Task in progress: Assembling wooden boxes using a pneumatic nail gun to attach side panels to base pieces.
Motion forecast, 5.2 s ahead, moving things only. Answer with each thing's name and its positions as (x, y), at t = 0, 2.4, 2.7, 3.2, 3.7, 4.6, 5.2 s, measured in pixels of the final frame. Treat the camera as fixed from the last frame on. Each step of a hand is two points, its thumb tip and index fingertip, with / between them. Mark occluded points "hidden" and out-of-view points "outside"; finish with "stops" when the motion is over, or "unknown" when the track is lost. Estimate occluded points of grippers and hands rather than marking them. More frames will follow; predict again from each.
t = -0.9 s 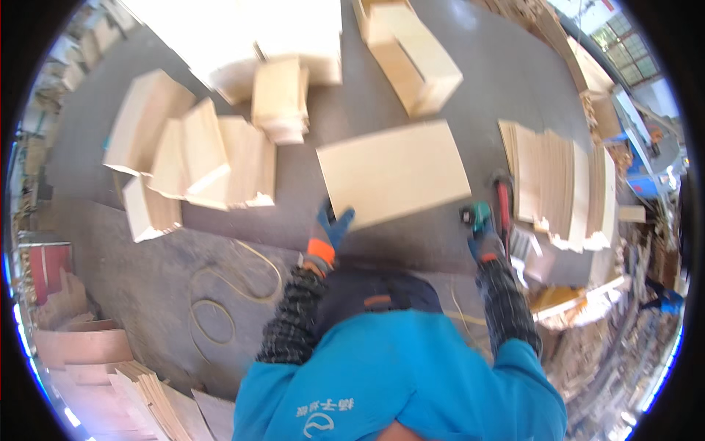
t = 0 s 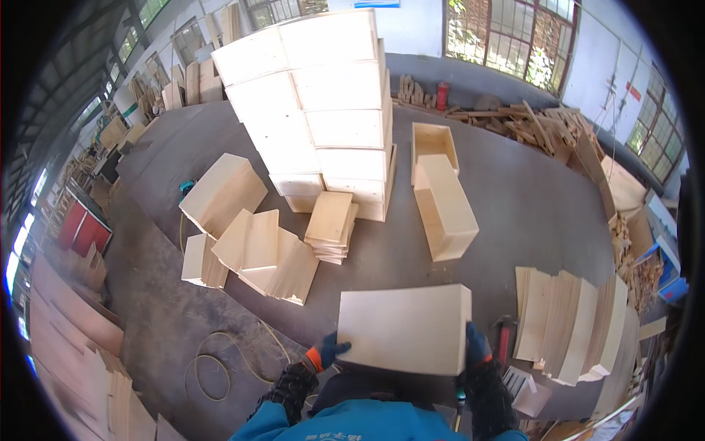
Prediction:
long grooved plywood panel: (575, 329) (575, 329) (575, 329) (575, 329) (575, 329) (579, 328) (446, 331)
left hand: (353, 345)/(354, 331) (332, 313)/(329, 310) (332, 316)/(332, 312) (334, 304)/(331, 293) (304, 293)/(297, 275) (358, 349)/(357, 334) (417, 341)/(424, 330)
right hand: (469, 324)/(460, 327) (282, 125)/(268, 102) (385, 248)/(397, 228) (417, 352)/(433, 340) (376, 319)/(390, 304) (558, 365)/(582, 367) (454, 390)/(491, 364)

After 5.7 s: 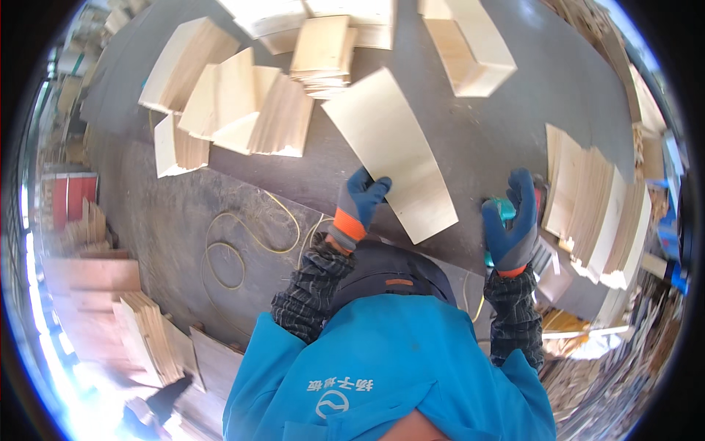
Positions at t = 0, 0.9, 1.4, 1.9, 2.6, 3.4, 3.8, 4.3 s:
long grooved plywood panel: (393, 152) (223, 225) (217, 195) (302, 113) (359, 100) (354, 95) (357, 97) (346, 99)
small plywood end panel: (235, 88) (242, 83) (306, 45) (430, 134) (390, 182) (373, 177) (354, 179) (380, 168)
left hand: (384, 180)/(388, 168) (242, 241)/(242, 232) (226, 219)/(226, 202) (289, 126)/(296, 106) (349, 98)/(347, 90) (348, 115)/(356, 109) (372, 168)/(364, 160) (365, 166)/(363, 163)
right hand: (487, 204)/(520, 172) (277, 97)/(264, 70) (356, 33)/(357, 38) (464, 143)/(459, 153) (412, 179)/(433, 160) (386, 175)/(399, 161) (397, 175)/(409, 160) (408, 139)/(401, 128)

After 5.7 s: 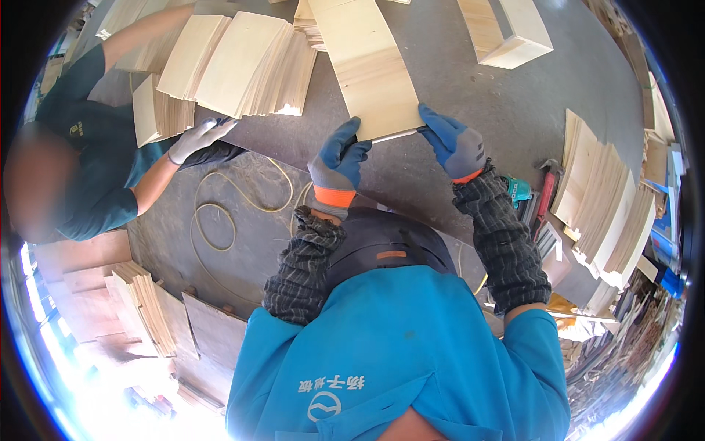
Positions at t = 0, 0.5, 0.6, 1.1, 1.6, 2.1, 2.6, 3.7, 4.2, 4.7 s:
teal pneumatic nail gun: (519, 193) (519, 193) (519, 193) (519, 193) (519, 193) (519, 193) (516, 198) (503, 162) (470, 151) (471, 152)
long grooved plywood panel: (367, 57) (368, 65) (368, 65) (368, 65) (369, 63) (356, 44) (364, 38) (367, 53) (368, 59) (372, 58)
left hand: (364, 142)/(355, 121) (366, 144)/(361, 126) (366, 145)/(362, 126) (367, 146)/(361, 125) (404, 142)/(401, 121) (400, 136)/(396, 124) (398, 144)/(401, 125) (402, 134)/(400, 121) (409, 137)/(404, 123) (411, 137)/(405, 125)
right hand: (429, 130)/(424, 105) (427, 129)/(424, 115) (426, 131)/(422, 115) (428, 131)/(420, 115) (429, 132)/(423, 119) (441, 138)/(434, 116) (513, 195)/(516, 187) (496, 204)/(490, 187) (464, 191)/(462, 181) (464, 193)/(461, 176)

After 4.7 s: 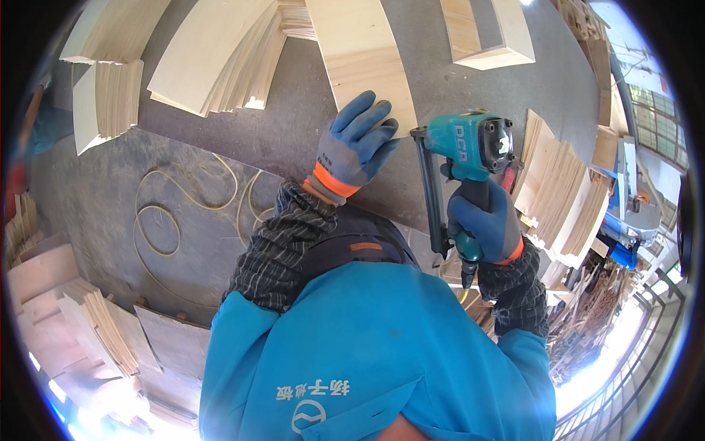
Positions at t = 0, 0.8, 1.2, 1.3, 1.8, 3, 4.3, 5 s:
teal pneumatic nail gun: (464, 163) (471, 176) (421, 167) (418, 166) (414, 169) (434, 166) (466, 164) (465, 183)
left hand: (394, 141)/(393, 129) (359, 153)/(340, 115) (361, 152)/(356, 124) (361, 152)/(356, 125) (361, 154)/(357, 125) (361, 149)/(354, 125) (358, 148)/(351, 123) (362, 105)/(362, 84)
right hand: (459, 205)/(451, 185) (464, 218)/(452, 196) (421, 214)/(421, 209) (417, 214)/(418, 209) (414, 214)/(411, 207) (434, 210)/(422, 182) (465, 206)/(456, 186) (467, 192)/(485, 178)

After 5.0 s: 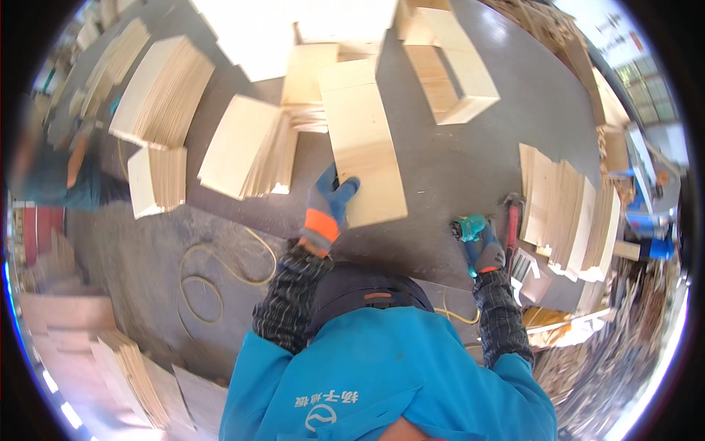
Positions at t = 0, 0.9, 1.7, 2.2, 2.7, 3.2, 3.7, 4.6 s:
long grooved plywood panel: (363, 141) (456, 172) (421, 153) (417, 139) (401, 158) (407, 167) (408, 169) (414, 173)
small plywood end panel: hidden (395, 128) (385, 105) (377, 108) (371, 105) (378, 111) (379, 117) hidden
small plywood end panel: (237, 144) (237, 144) (341, 193) (378, 220) (373, 232) (373, 244) hidden hidden
left hand: (360, 181)/(359, 164) (270, 149)/(228, 117) (362, 237)/(333, 183) (363, 228)/(360, 212) (378, 231)/(378, 225) (378, 237)/(379, 232) (385, 250)/(378, 221) (390, 238)/(394, 221)
right hand: (474, 239)/(490, 222) (493, 236)/(484, 224) (445, 217)/(434, 198) (440, 192)/(428, 178) (408, 227)/(422, 209) (405, 244)/(435, 208) (429, 246)/(430, 216) (437, 236)/(437, 217)

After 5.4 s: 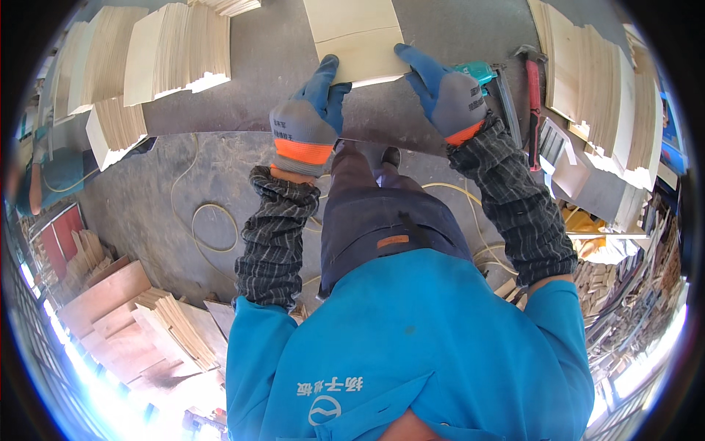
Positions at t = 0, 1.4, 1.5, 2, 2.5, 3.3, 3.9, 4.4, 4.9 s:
teal pneumatic nail gun: (478, 78) (478, 78) (478, 78) (477, 88) (478, 85) (466, 102) (465, 100) (500, 118) (467, 111)
long grooved plywood panel: (352, 17) (356, 16) (354, 12) (355, 5) (348, 0) (357, 6) (355, 7) (354, 3) (351, 8)
left hand: (341, 84)/(335, 63) (367, 85)/(355, 51) (386, 85)/(384, 56) (385, 79)/(385, 60) (382, 81)/(382, 61) (393, 83)/(390, 63) (395, 84)/(392, 64) (393, 84)/(390, 62) (346, 95)/(338, 69)
right hand: (412, 77)/(403, 51) (418, 85)/(408, 54) (419, 85)/(407, 49) (489, 110)/(513, 89) (477, 113)/(496, 92) (459, 166)/(454, 133) (457, 161)/(450, 127) (481, 181)/(473, 159) (460, 174)/(454, 172)

